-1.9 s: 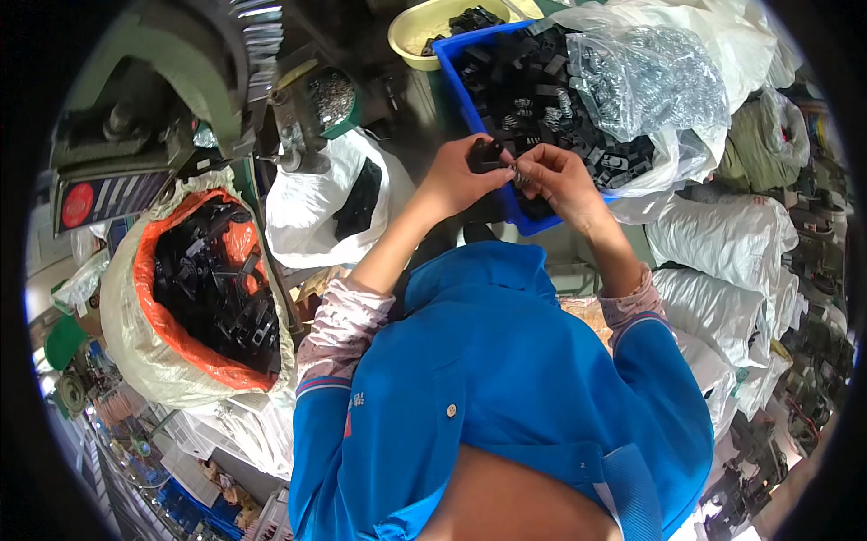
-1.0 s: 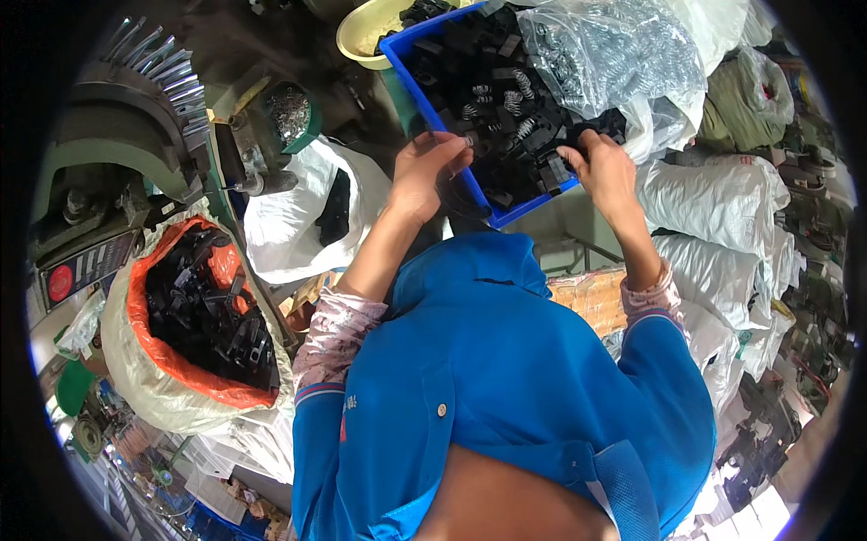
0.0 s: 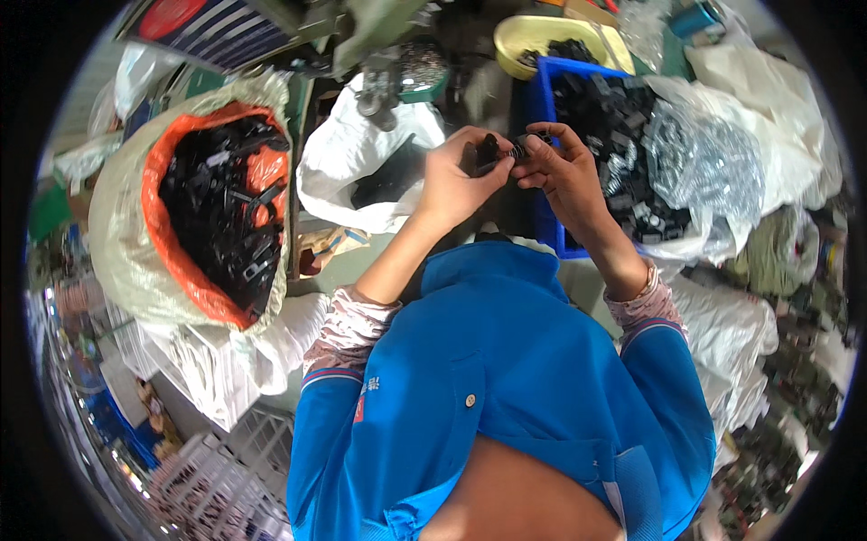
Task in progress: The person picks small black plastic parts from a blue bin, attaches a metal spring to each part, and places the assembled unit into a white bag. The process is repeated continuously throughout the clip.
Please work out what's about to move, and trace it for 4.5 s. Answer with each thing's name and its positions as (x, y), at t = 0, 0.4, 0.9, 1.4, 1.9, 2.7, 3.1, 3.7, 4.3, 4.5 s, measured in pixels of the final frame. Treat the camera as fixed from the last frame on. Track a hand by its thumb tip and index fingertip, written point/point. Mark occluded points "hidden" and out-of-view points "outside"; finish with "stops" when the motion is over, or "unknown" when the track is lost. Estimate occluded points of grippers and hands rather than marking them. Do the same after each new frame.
curved black plastic handle: (481, 156) (382, 156) (380, 160) (413, 200) (422, 205) (429, 170) (410, 182) (385, 184) (376, 160) (367, 160)
small metal coil spring: (518, 153) (416, 138) (411, 133) (432, 123) (432, 153) hidden hidden hidden hidden hidden
small rectangular black plastic cap: (536, 141) (435, 129) (424, 126) (445, 110) (439, 139) (442, 147) (430, 157) (404, 155) (397, 135) (388, 133)
short black plastic end piece: hidden hidden hidden hidden hidden hidden hidden (520, 37) (430, 111) (424, 114)
left hand: (505, 160)/(501, 149) (412, 145)/(405, 142) (402, 139)/(399, 137) (415, 156)/(417, 135) (439, 179)/(439, 153) (451, 168)/(428, 154) (435, 171)/(413, 187) (408, 174)/(393, 186) (404, 155)/(381, 162) (391, 157)/(367, 162)
right hand: (532, 141)/(528, 133) (452, 126)/(437, 118) (439, 117)/(432, 114) (460, 98)/(452, 97) (450, 122)/(446, 117) (464, 148)/(456, 147) (523, 32)/(523, 32) (533, 43)/(541, 31) (448, 119)/(434, 99) (438, 124)/(421, 103)

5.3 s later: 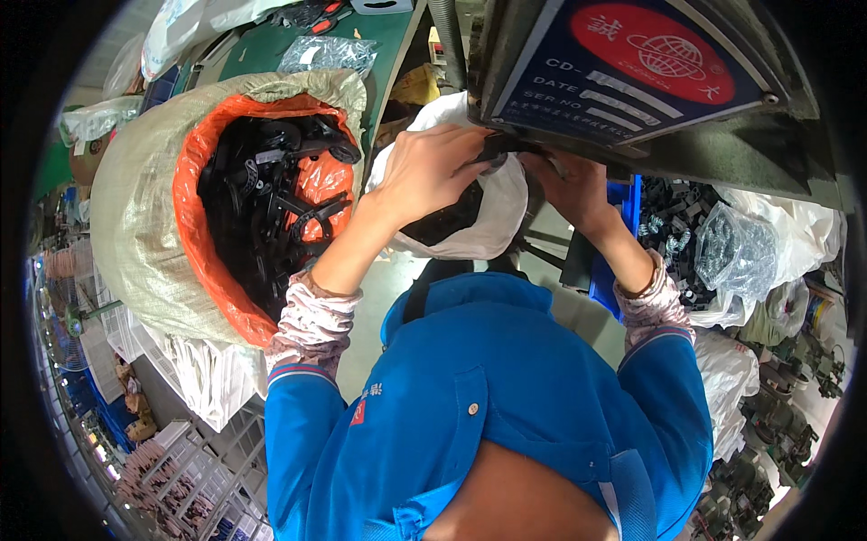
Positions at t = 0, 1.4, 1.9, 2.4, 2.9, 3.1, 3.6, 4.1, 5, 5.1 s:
curved black plastic handle: (482, 154) (466, 148) (452, 174) hidden hidden hidden hidden hidden hidden hidden
small rectangular black plastic cap: (497, 143) (488, 142) (470, 168) hidden hidden hidden hidden hidden hidden hidden
short black plastic end piece: (528, 146) (522, 144) (497, 163) hidden hidden hidden hidden hidden hidden hidden
curved black plastic handle: hidden hidden hidden (317, 196) (442, 199) (478, 220) (603, 233) (583, 284) (595, 240) (585, 238)
left hand: (477, 165)/(481, 141) (467, 162)/(463, 145) (453, 190)/(450, 172) (319, 207)/(308, 188) (463, 203)/(450, 191) (503, 210)/(493, 198) (618, 249)/(618, 239) (613, 265)/(609, 261) (613, 260)/(617, 237) (602, 255)/(607, 231)
right hand: (522, 161)/(521, 138) (532, 119)/(527, 102) (546, 114)/(542, 94) (533, 130)/(528, 125) (485, 141)/(488, 140) (568, 197)/(572, 186) (619, 264)/(620, 248) (642, 273)/(648, 258) (634, 250)/(634, 242) (625, 245)/(621, 242)

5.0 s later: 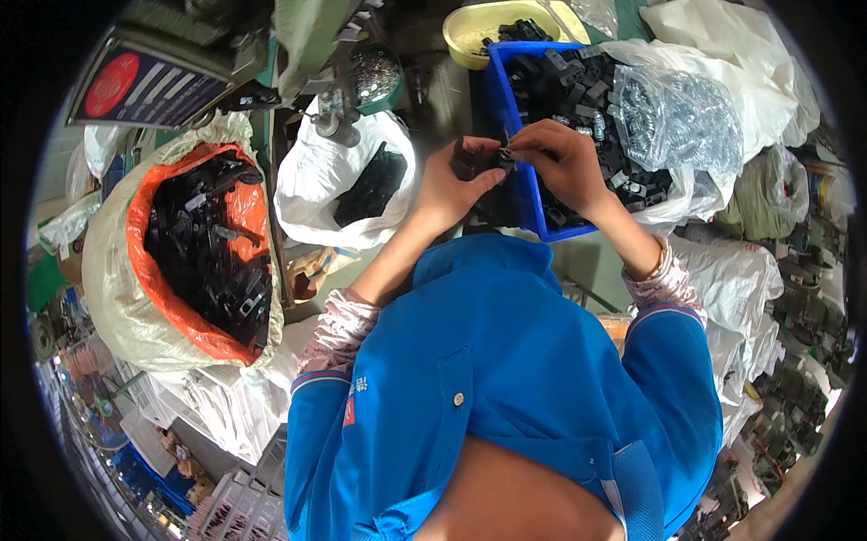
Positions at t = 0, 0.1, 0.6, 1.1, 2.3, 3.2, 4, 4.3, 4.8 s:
curved black plastic handle: (470, 162) (458, 164) (354, 187) (350, 208) (402, 226) (399, 208) (400, 176) (389, 179) (358, 176)
small metal coil spring: (504, 154) (486, 158) (379, 151) (362, 176) (403, 165) hidden hidden hidden hidden
small rectangular black plastic cap: (512, 153) (487, 151) (395, 148) (380, 163) (403, 139) (408, 153) (418, 145) (404, 144) (371, 146)
left hand: (500, 175)/(498, 150) (486, 174)/(482, 147) (384, 167)/(377, 160) (363, 181)/(365, 178) (409, 194)/(409, 165) (410, 173)/(401, 158) (422, 158)/(401, 172) (415, 165)/(394, 177) (382, 162)/(364, 176)
right hand: (518, 155)/(513, 146) (503, 153)/(495, 151) (415, 149)/(406, 142) (397, 156)/(386, 148) (407, 116)/(403, 120) (414, 133)/(411, 130) (511, 5)/(516, 5) (508, 33)/(508, 29) (421, 97)/(403, 81)

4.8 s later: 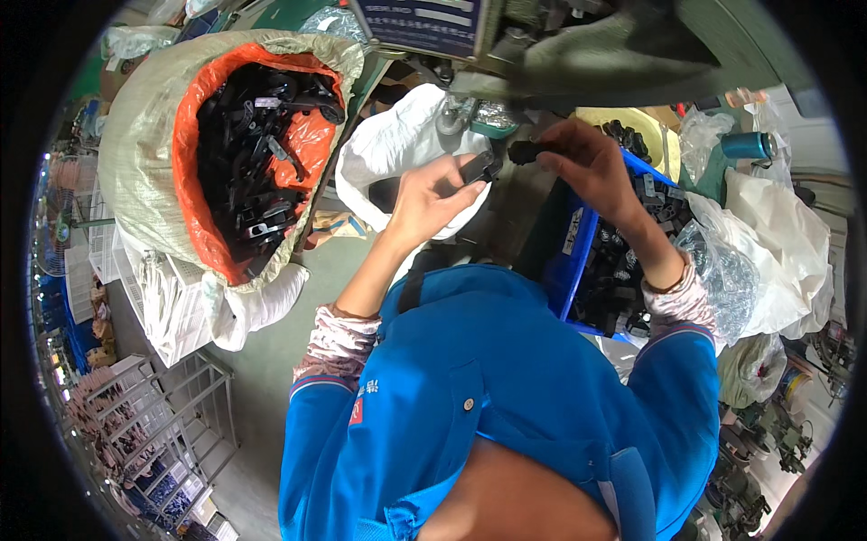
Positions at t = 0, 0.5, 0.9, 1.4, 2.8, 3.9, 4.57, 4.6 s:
curved black plastic handle: (450, 185) (424, 177) (433, 138) (440, 120) (418, 115) hidden hidden hidden
small rectangular black plastic cap: (477, 168) (453, 158) (448, 134) (457, 116) (441, 112) hidden hidden hidden
short black plastic end piece: (527, 151) (493, 153) (480, 138) (488, 125) (472, 114) hidden hidden hidden
curved black plastic handle: hidden hidden hidden hidden hidden (238, 164) (455, 202) (465, 206)
left hand: (477, 187)/(454, 188) (447, 179)/(421, 176) (429, 152)/(428, 135) (439, 132)/(440, 113) (425, 130)/(422, 113) (249, 159)/(244, 154) (491, 189)/(483, 185) (500, 194)/(493, 190)
right hand: (546, 158)/(540, 134) (499, 165)/(488, 143) (477, 151)/(472, 129) (478, 129)/(482, 114) (502, 118)/(504, 97) (462, 116)/(453, 115) (605, 227)/(609, 212) (606, 230)/(610, 212)

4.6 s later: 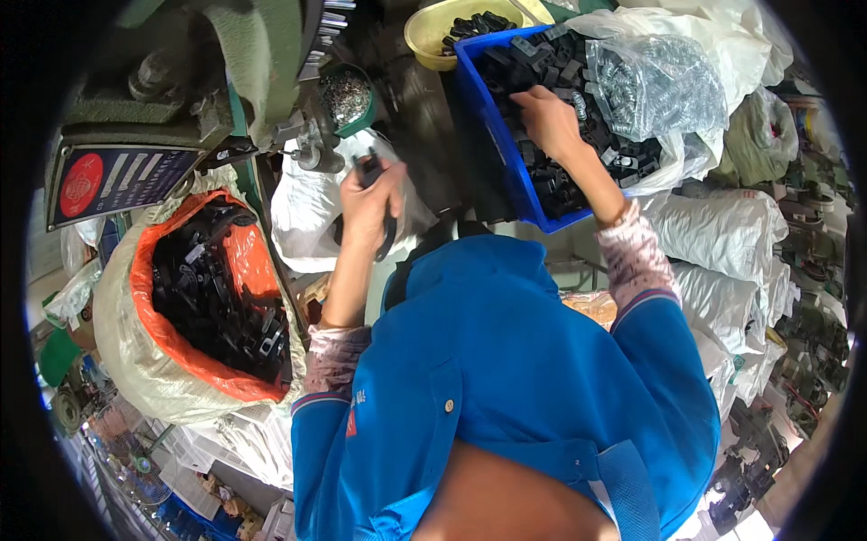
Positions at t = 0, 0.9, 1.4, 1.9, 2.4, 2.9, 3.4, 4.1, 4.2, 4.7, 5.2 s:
curved black plastic handle: (381, 203) (469, 193) (482, 166) (496, 148) (498, 146) (425, 156) (353, 209) (367, 229) (382, 248) (399, 249) (407, 242)
small metal coil spring: hidden hidden hidden hidden (538, 136) (445, 133) (366, 174) (366, 163) (367, 160) (391, 191) (402, 187)
small rectangular black plastic cap: hidden hidden (584, 118) (581, 115) (549, 134) (458, 130) (382, 161) (377, 148) (376, 147) (390, 168) (400, 168)
left hand: (401, 168)/(392, 170) (491, 152)/(492, 144) (504, 148)/(500, 131) (523, 145)/(520, 126) (531, 158)/(527, 137) (459, 148)/(438, 123) (366, 188)/(361, 188) (341, 216)/(354, 200) (367, 215)/(365, 206) (408, 222)/(396, 189) (414, 215)/(404, 187)
right hand: (526, 114)/(516, 96) (581, 130)/(580, 121) (575, 134)/(587, 120) (574, 132)/(578, 109) (551, 136)/(543, 128) (474, 128)/(460, 113) (396, 150)/(384, 144) (388, 131)/(375, 134) (387, 127)/(375, 131) (394, 148)/(383, 145) (401, 146)/(396, 145)

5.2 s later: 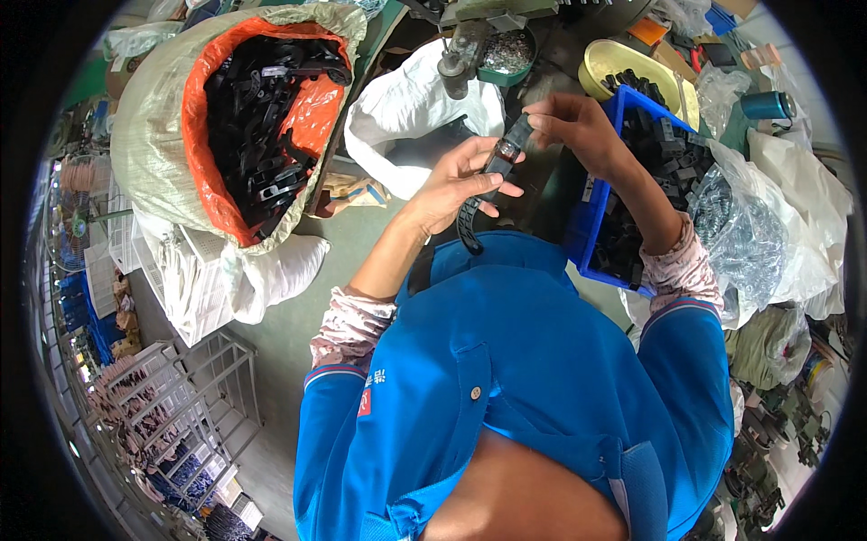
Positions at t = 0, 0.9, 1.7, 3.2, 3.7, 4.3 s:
curved black plastic handle: (477, 193) (504, 137) (457, 148) (429, 72) (431, 64) (439, 64)
small rectangular black plastic cap: (518, 134) (530, 122) (486, 129) (448, 67) (448, 66) (462, 63)
left hand: (502, 176)/(508, 150) (529, 145)/(513, 129) (487, 144)/(465, 152) (425, 84)/(435, 60) (423, 73)/(415, 63) (441, 70)/(460, 45)
right hand: (534, 119)/(526, 116) (551, 135)/(543, 127) (632, 74)/(626, 66) (474, 82)/(475, 61) (486, 76)/(486, 55) (489, 69)/(490, 57)

